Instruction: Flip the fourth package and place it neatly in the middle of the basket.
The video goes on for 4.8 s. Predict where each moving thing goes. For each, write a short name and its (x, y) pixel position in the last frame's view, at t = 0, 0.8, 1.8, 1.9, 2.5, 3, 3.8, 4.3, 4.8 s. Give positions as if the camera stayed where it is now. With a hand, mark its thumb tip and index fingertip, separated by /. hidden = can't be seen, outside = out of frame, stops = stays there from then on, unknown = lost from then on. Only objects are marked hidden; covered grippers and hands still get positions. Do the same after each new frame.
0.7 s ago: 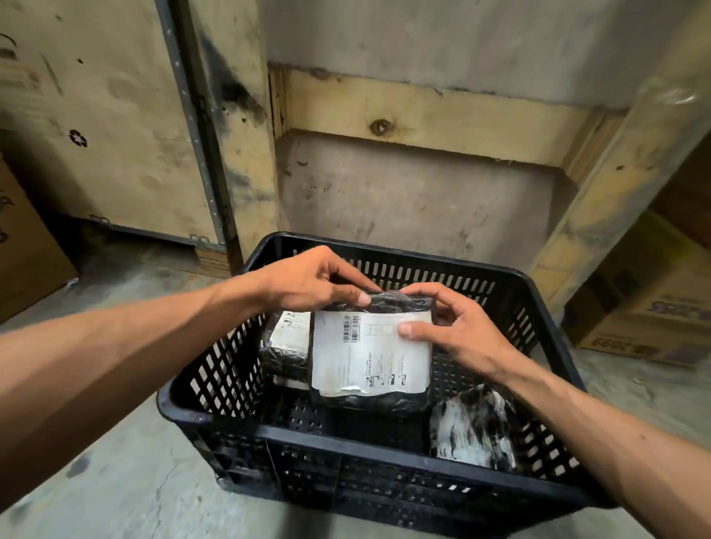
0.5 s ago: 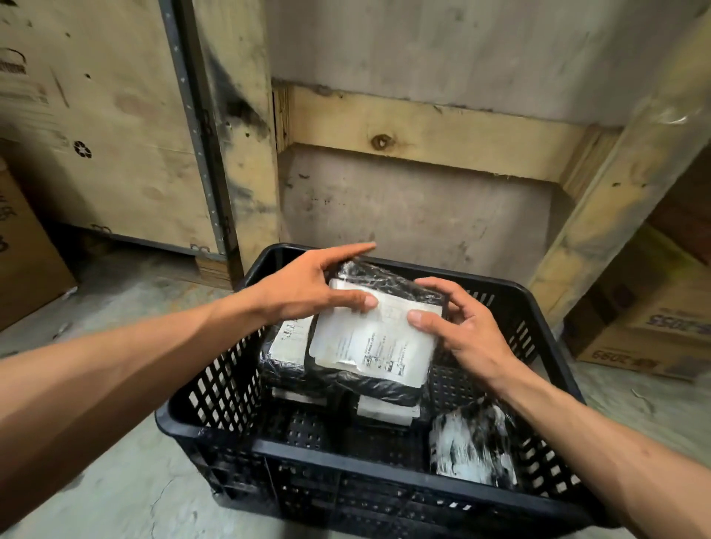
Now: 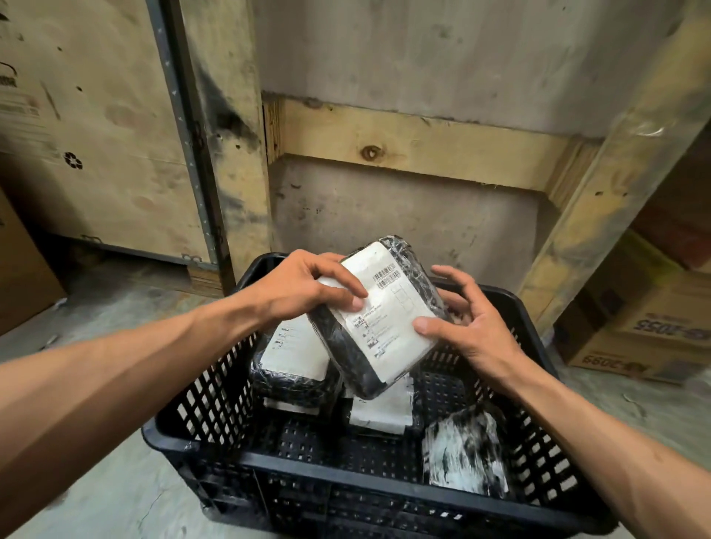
black plastic-wrapped package with white label: (378, 316) (411, 338) (394, 366) (393, 364) (396, 365) (399, 371) stops
black wrapped package with label and white-streaked back: (465, 453) (465, 453) (465, 453) (465, 453) (465, 453) (469, 455) (432, 440) (433, 434) (403, 375)
left hand: (360, 306)/(362, 294) (396, 349)/(384, 284) (387, 401)/(367, 372) (387, 400)/(367, 371) (383, 402)/(367, 379) (482, 466)/(430, 440) (427, 449)/(427, 423) (399, 441)/(425, 394) (376, 356)/(397, 322)
right hand: (418, 325)/(429, 268) (422, 384)/(438, 301) (396, 406)/(419, 345) (397, 404)/(418, 345) (403, 405)/(413, 342) (514, 459)/(467, 436) (434, 425)/(428, 394) (463, 429)/(448, 401) (427, 374)/(413, 317)

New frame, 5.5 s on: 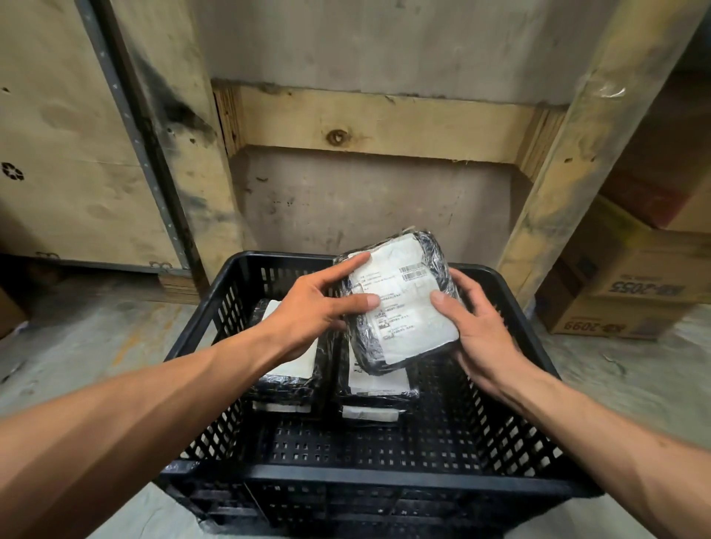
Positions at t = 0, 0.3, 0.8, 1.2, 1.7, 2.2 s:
black wrapped package with label and white-streaked back: (400, 300) (386, 323) (384, 336) (378, 344) stops
left hand: (379, 306)/(373, 258) (365, 319)/(372, 270) (379, 368)/(372, 287) (376, 364)/(366, 301) (376, 390)/(359, 317) (341, 400)/(332, 316)
right hand: (429, 300)/(436, 272) (416, 359)/(427, 264) (408, 365)/(422, 290) (397, 355)/(411, 296) (381, 386)/(391, 320) (384, 403)/(388, 316)

